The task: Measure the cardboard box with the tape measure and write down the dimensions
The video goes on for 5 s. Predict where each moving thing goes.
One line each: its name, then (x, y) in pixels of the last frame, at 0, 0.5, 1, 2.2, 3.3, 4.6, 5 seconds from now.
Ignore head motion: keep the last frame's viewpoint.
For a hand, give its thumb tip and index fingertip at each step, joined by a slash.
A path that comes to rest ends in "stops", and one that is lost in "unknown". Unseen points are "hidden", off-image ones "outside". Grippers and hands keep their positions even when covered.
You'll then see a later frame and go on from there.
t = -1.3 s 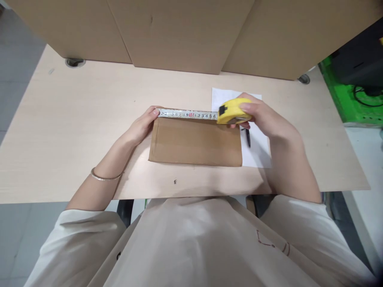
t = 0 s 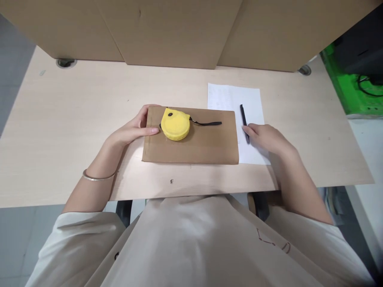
black pen: (244, 124) (275, 137) (278, 141) stops
right hand: (238, 128)/(250, 137) (231, 141)/(246, 142) (230, 147)/(246, 147) (229, 147)/(246, 148) (228, 146)/(246, 148) (232, 146)/(247, 146) (229, 146)/(246, 147)

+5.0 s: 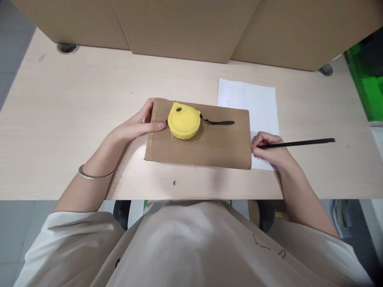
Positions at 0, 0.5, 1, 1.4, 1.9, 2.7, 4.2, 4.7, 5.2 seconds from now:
brown cardboard box: (199, 135) (199, 135) (199, 137) (199, 136) (201, 135) (196, 109) hidden (210, 133) (208, 131)
yellow tape measure: (184, 121) (184, 121) (184, 121) (184, 121) (298, 93) (317, 54) (210, 33) hidden hidden
black pen: (294, 143) (294, 135) (258, 125) (262, 126) (272, 128) stops
left hand: (167, 128)/(167, 105) (166, 129)/(167, 105) (166, 130)/(168, 106) (164, 118)/(169, 105) (154, 106)/(156, 105) (203, 159)/(206, 126) unknown
right hand: (238, 148)/(257, 150) (242, 140)/(260, 150) (259, 134)/(262, 145) (192, 136)/(196, 104) (281, 98)/(275, 100) (351, 28)/(281, 42) outside/(203, 46) unknown

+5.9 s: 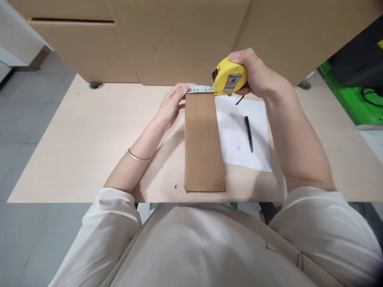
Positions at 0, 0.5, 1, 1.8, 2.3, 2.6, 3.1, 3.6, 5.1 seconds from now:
brown cardboard box: (203, 141) (205, 141) hidden hidden (198, 152) (198, 155) stops
yellow tape measure: (230, 77) (216, 71) (205, 56) (233, 70) (198, 103) (177, 107) (189, 109) (196, 110) (180, 110)
right hand: (223, 60)/(225, 76) (203, 54)/(212, 71) (197, 32)/(203, 51) (227, 51)/(233, 64) (188, 81)/(196, 102) (162, 93)/(178, 104) (173, 96)/(190, 106) (182, 98)/(199, 109) (166, 98)/(184, 111)

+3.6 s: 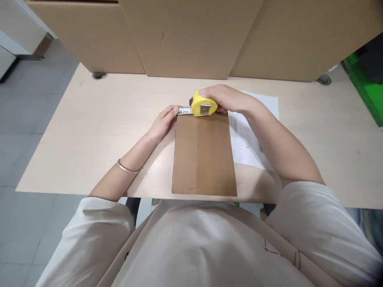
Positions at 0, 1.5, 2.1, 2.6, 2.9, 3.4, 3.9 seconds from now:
brown cardboard box: (203, 152) (204, 152) (204, 151) (188, 150) (202, 140) (206, 144) (204, 146)
yellow tape measure: (203, 104) (186, 103) (230, 90) (253, 102) (300, 139) (258, 134) hidden
left hand: (179, 106)/(183, 110) (179, 103)/(185, 109) (176, 201)/(166, 159) (136, 153)/(148, 141) (160, 124)/(165, 119) (173, 132)/(169, 111) (178, 132)/(175, 126)
right hand: (190, 91)/(207, 103) (172, 90)/(191, 104) (228, 69)/(225, 84) (256, 84)/(248, 99) (306, 118)/(287, 136) (251, 119)/(243, 137) unknown

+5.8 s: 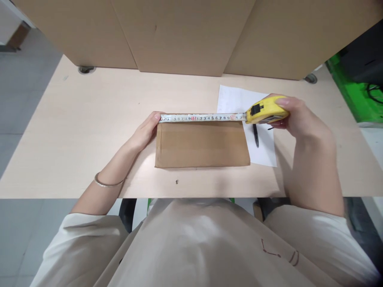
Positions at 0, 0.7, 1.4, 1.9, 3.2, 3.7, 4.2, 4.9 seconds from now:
yellow tape measure: (267, 110) (192, 133) stops
black pen: (256, 134) (256, 134) (254, 127) (285, 138) (288, 139) (287, 136) (290, 132) (286, 138)
left hand: (161, 110)/(167, 118) (165, 146)/(169, 112) stops
right hand: (258, 100)/(259, 113) (190, 146)/(179, 122) (248, 133)/(261, 142) (241, 143)/(254, 143) (237, 144)/(254, 146) stops

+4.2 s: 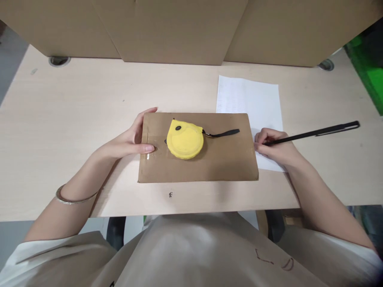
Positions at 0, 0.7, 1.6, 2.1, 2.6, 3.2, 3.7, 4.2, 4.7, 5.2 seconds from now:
black pen: (309, 134) (304, 140) (304, 143) (303, 144) (302, 143) (305, 139) (305, 140) (306, 140) (307, 139) (273, 115)
right hand: (239, 146)/(262, 148) (240, 145)/(261, 147) (241, 146)/(261, 150) (239, 145)/(260, 151) (238, 146)/(260, 151) (240, 145)/(262, 151) (239, 146)/(262, 150) (240, 145)/(263, 150) (240, 146)/(265, 150) (260, 129)/(269, 146)

